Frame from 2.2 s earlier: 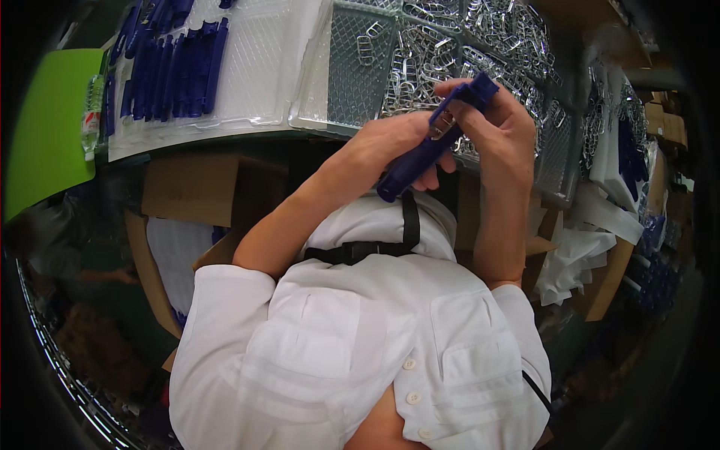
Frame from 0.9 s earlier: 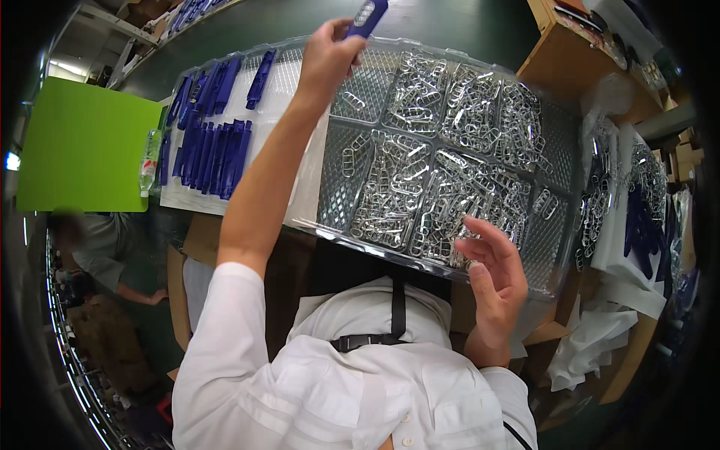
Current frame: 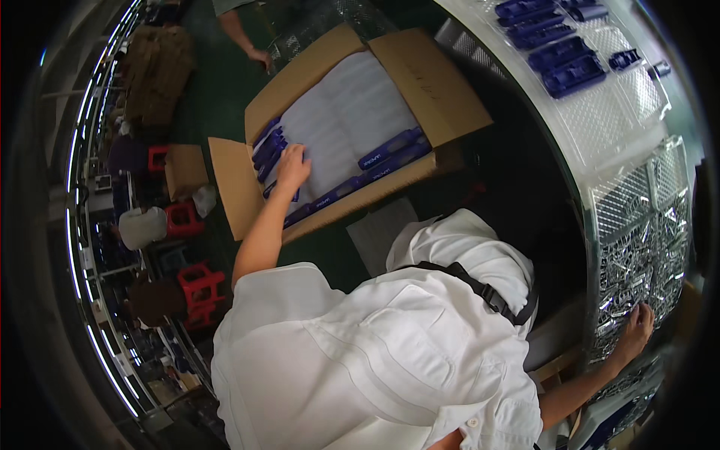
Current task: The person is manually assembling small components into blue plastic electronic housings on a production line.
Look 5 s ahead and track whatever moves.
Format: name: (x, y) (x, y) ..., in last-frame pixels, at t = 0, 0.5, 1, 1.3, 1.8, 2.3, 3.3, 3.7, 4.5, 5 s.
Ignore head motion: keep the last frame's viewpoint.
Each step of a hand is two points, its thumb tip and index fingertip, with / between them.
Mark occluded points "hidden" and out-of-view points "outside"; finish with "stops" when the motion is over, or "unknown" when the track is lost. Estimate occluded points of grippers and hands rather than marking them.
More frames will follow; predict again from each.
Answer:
blue plastic housing: (295, 180) (291, 158) (508, 72) (606, 283) (577, 311) (577, 306) (580, 281) (582, 304) (627, 236) (668, 108)
chrome oval button frame: hidden hidden (637, 323) (630, 364) (616, 357) (607, 320) (599, 300) (613, 321) (658, 276) hidden
left hand: (307, 154)/(304, 142) (300, 159)/(285, 154) (571, 105)/(591, 110) (646, 307)/(637, 318) (588, 324)/(610, 326) (586, 307)/(605, 308) (600, 300)/(591, 303) (592, 328)/(625, 309) (644, 280)/(665, 256) unknown
right hand: (641, 309)/(646, 302) (644, 312)/(654, 303) (644, 327)/(645, 321) (631, 363)/(644, 354) (618, 360)/(629, 358) (618, 326)/(622, 330) (609, 299)/(621, 298) (616, 335)/(637, 325) (600, 349)/(610, 348) (598, 351)/(609, 350)

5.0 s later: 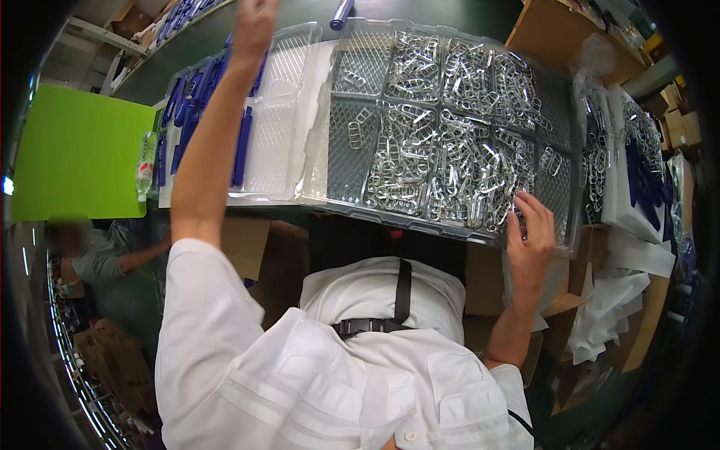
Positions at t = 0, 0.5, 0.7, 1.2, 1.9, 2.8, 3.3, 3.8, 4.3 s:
blue plastic housing: hidden hidden (265, 294) (261, 296) (164, 249) (469, 234) (455, 235) (453, 229) (465, 239)
chrome oval button frame: hidden hidden hidden hidden (508, 182) (460, 246) (438, 246) (441, 234) hidden
left hand: outside (167, 318)/(163, 313) (229, 344)/(218, 340) (249, 319)/(239, 314) (159, 268)/(166, 233) (436, 261)/(465, 234) (425, 259)/(449, 234) (432, 240)/(445, 245) (419, 263)/(441, 237)
right hand: (516, 216)/(522, 200) (514, 196)/(515, 176) (529, 176)/(528, 155) (548, 149)/(546, 143) (516, 179)/(514, 165) (484, 234)/(489, 232) (466, 225)/(472, 219) (447, 228)/(448, 206) (457, 234)/(461, 194)

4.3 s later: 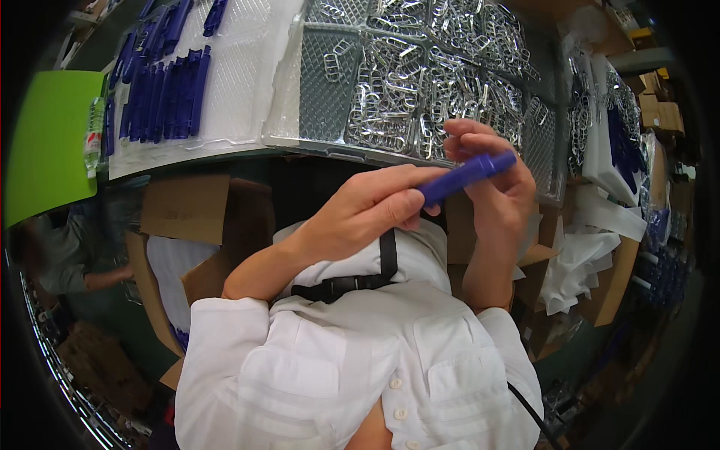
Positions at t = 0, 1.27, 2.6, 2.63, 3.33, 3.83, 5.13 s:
blue plastic housing: (459, 180) (432, 150) outside stops
chrome oval button frame: hidden (451, 141) outside outside hidden hidden hidden
left hand: (426, 203)/(443, 175) (394, 198)/(380, 139) outside outside outside (68, 248)/(60, 241) (234, 355)/(219, 351)
right hand: (466, 171)/(468, 127) (464, 151)/(460, 128) (554, 94)/(550, 86) (552, 86)/(547, 79) (549, 102)/(542, 88) (504, 114)/(502, 101) (547, 97)/(547, 92)

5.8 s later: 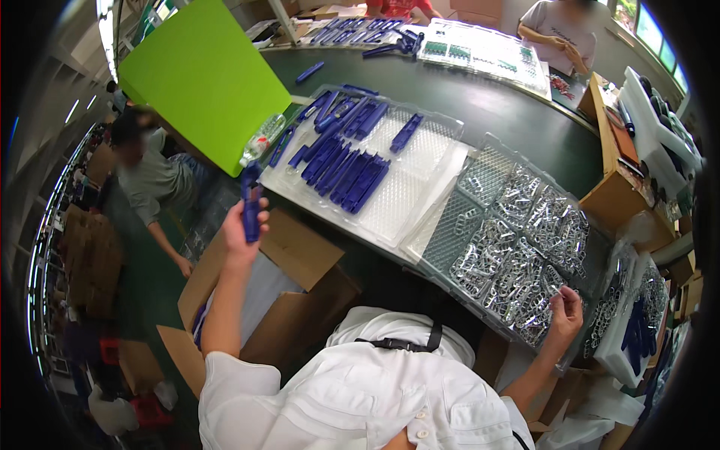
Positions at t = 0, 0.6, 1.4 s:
blue plastic housing: (251, 205) (500, 295) (486, 302)
chrome oval button frame: (557, 295) (536, 308) (486, 302)
left hand: (242, 199)/(257, 192) (496, 281)/(509, 288) (463, 310)/(487, 297)
right hand: (560, 297)/(565, 287) (545, 310)/(550, 301) (501, 298)/(504, 293)

